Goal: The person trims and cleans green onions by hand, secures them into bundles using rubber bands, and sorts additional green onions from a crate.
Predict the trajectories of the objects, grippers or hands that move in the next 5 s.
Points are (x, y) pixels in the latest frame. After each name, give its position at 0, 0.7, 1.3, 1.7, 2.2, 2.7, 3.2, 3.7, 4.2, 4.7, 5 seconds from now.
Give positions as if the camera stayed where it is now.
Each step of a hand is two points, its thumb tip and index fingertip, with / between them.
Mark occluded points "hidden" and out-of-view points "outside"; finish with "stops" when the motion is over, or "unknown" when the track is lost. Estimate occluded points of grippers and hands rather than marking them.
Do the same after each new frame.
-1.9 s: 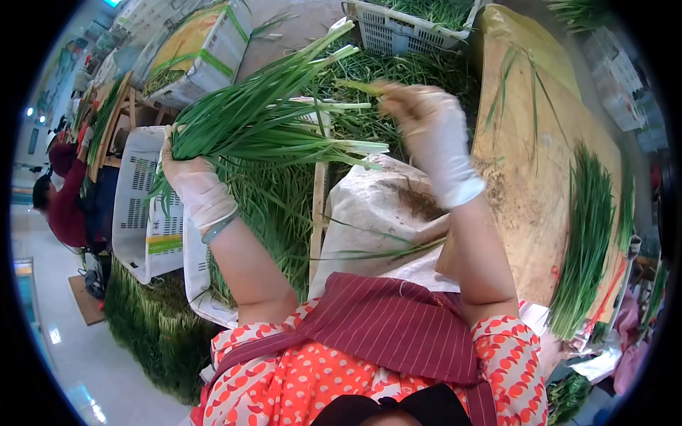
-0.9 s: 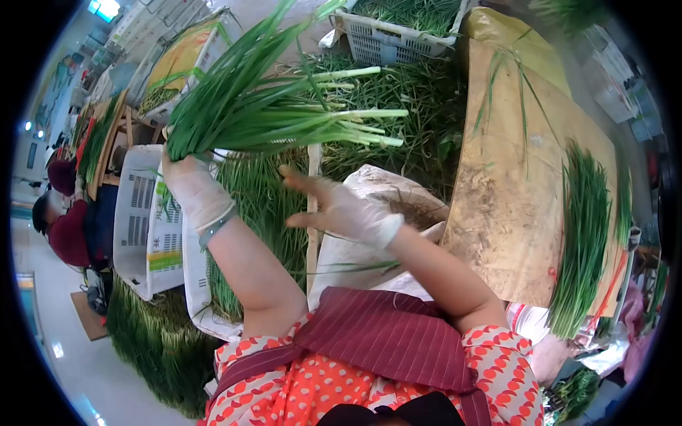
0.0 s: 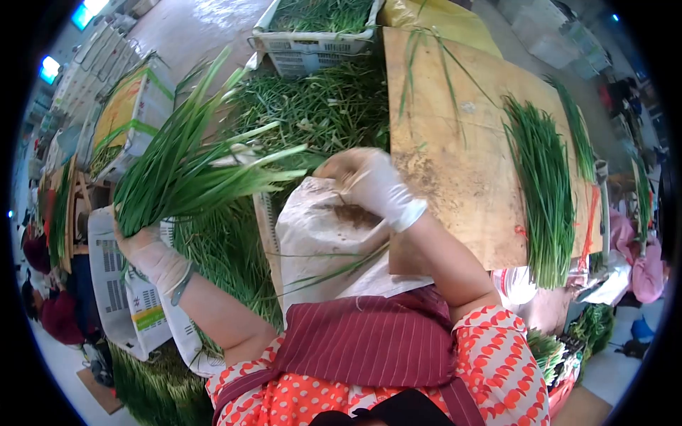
handful of green onions: (192, 173) (214, 117) (395, 149) (391, 151) (391, 153) (402, 127) (476, 127) (383, 109) (444, 170) (455, 176) (458, 175)
left hand: (118, 215)/(117, 202) (117, 135)/(124, 116) (334, 119)/(341, 113) (327, 118)/(334, 111) (323, 112)/(332, 111) (344, 65)/(351, 64) (273, 105)/(284, 96) (286, 150)/(298, 138) (433, 162)/(435, 162) (430, 162)/(433, 163) (432, 168)/(436, 167)
right hand: (337, 174)/(326, 170) (382, 76)/(382, 55) (560, 145)/(560, 129) (485, 133)/(483, 126) (438, 136)/(441, 130) (446, 176)/(454, 140) (499, 201)/(510, 181) (391, 160)/(375, 167) (465, 213)/(449, 216) (466, 235)/(479, 215) (457, 235)/(462, 219)

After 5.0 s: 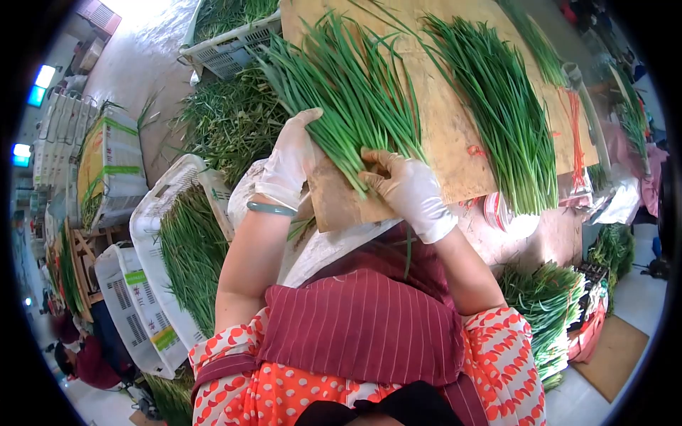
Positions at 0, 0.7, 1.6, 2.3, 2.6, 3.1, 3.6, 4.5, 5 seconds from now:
handful of green onions: (352, 106) (350, 93) (351, 105) (357, 107) (359, 109) (355, 112) (359, 114) (358, 122) (364, 112)
left hand: (321, 110)/(332, 108) (316, 110)/(331, 107) (311, 111)/(324, 105) (325, 109)/(327, 111) (325, 111)/(329, 112) (328, 114)/(331, 115) (325, 117)/(331, 116) (329, 112)/(330, 114) (362, 136)/(320, 93)
right hand: (368, 171)/(371, 151) (367, 152)/(371, 144) (416, 198)/(431, 192) (429, 158)/(419, 176) (409, 214)/(423, 208) (474, 269)/(473, 265) (534, 300)/(534, 290) (391, 230)/(396, 231) (407, 256)/(417, 256)

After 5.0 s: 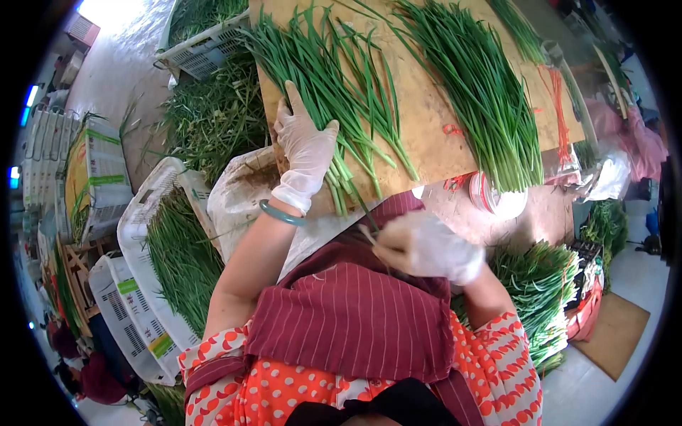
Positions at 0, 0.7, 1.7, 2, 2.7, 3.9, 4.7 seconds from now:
handful of green onions: (330, 98) (319, 109) (305, 108) (292, 105) (320, 26) (536, 54) hidden
left hand: (331, 123)/(285, 83) (306, 137)/(265, 104) (314, 134)/(316, 119) (304, 116)/(310, 104) (356, 88)/(341, 65) outside (482, 173)/(478, 143)
right hand: (381, 240)/(392, 240) (371, 147)/(386, 139) (310, 179)/(343, 114) (322, 178)/(339, 99) (316, 99)/(326, 58) (545, 144)/(565, 119) (556, 181)/(564, 168)

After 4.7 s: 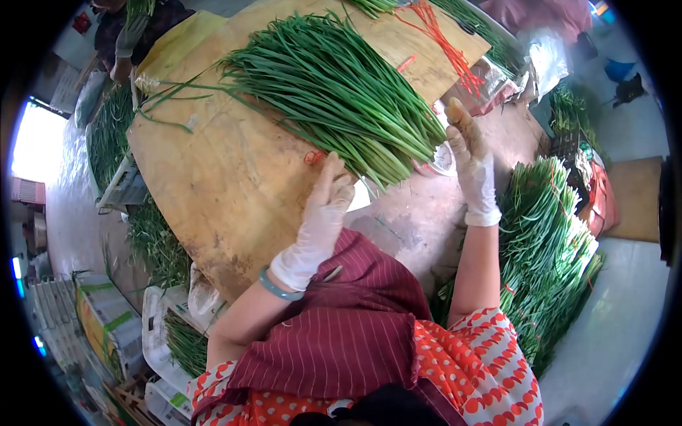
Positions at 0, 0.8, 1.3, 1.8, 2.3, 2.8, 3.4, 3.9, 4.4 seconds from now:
large bunch of green onions: (339, 98) (339, 98) (339, 98) (339, 98) (339, 98) (339, 98) (339, 82) (286, 140) (247, 172)
red tie band: (313, 158) (313, 158) (325, 127) (318, 125) (316, 127) (315, 130) (316, 131) (334, 144) (244, 225)
left hand: (349, 188)/(335, 156) (357, 187)/(358, 169) (328, 131)/(323, 126) (321, 128)/(321, 125) (319, 128)/(320, 125) (321, 130)/(320, 128) (320, 131)/(321, 126) (220, 161)/(226, 157) (209, 194)/(210, 192)
right hand: (450, 130)/(456, 106) (301, 135)/(309, 134) (337, 115)/(329, 114) (406, 45)/(395, 35) (429, 80)/(426, 78) (410, 67)/(404, 60) (414, 72)/(407, 75) (325, 161)/(325, 160) (237, 212)/(219, 204)

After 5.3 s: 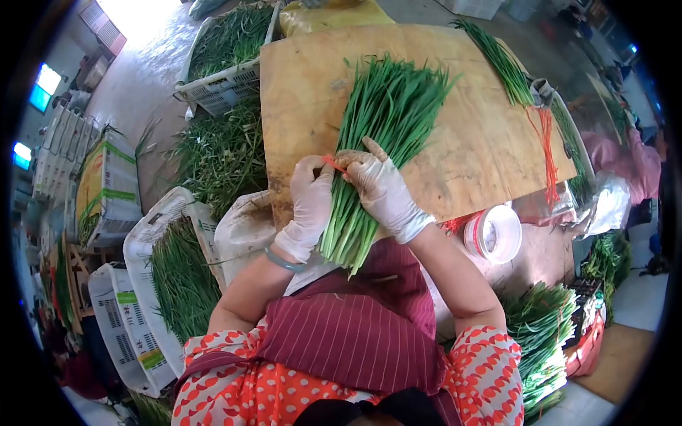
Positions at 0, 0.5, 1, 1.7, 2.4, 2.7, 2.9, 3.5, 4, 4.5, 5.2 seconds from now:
large bunch of green onions: (375, 154) (369, 155) (368, 155) (365, 157) (353, 160) (369, 148) (377, 141) (394, 149) (290, 109) (278, 180) (268, 173)
red tie band: (334, 163) (327, 159) (327, 158) (329, 161) (330, 159) (330, 168) (341, 172) (379, 180) (321, 171) (336, 168) (329, 155)
left hand: (330, 167)/(330, 166) (321, 162)/(323, 161) (324, 162)/(324, 163) (327, 168)/(325, 165) (326, 167)/(330, 161) (322, 165)/(326, 164) (336, 174)/(339, 169) (350, 170)/(342, 143) (331, 224)/(319, 172) (341, 184)/(320, 133) (339, 176)/(325, 141)
right hand: (353, 178)/(345, 172) (351, 171)/(345, 169) (349, 170)/(342, 165) (349, 170)/(346, 172) (341, 175)/(330, 170) (346, 175)/(348, 168) (344, 189)/(356, 169) (398, 174)/(389, 175) (335, 147)/(335, 150) (334, 150)/(332, 150) (339, 131)/(339, 140)

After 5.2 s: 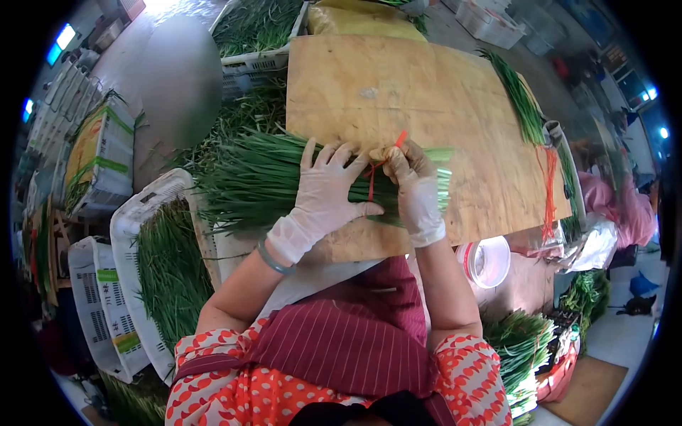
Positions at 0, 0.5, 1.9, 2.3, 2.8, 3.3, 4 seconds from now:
large bunch of green onions: (320, 183) (301, 188) (429, 87) (428, 70) (303, 173) (306, 174) (312, 180)
red tie band: (375, 173) (360, 200) (381, 182) (382, 190) (367, 191) (357, 192) (357, 192)
left hand: (372, 192)/(364, 155) (361, 214)/(356, 147) (377, 175)/(342, 87) (399, 166)/(377, 110) (148, 159)/(158, 143) (350, 211)/(356, 140) (345, 196)/(347, 137)
right hand: (388, 150)/(385, 159) (373, 193)/(391, 129) (391, 168)/(392, 140) (393, 153)/(399, 132) (320, 191)/(320, 146) (369, 163)/(384, 138) (385, 173)/(369, 154)

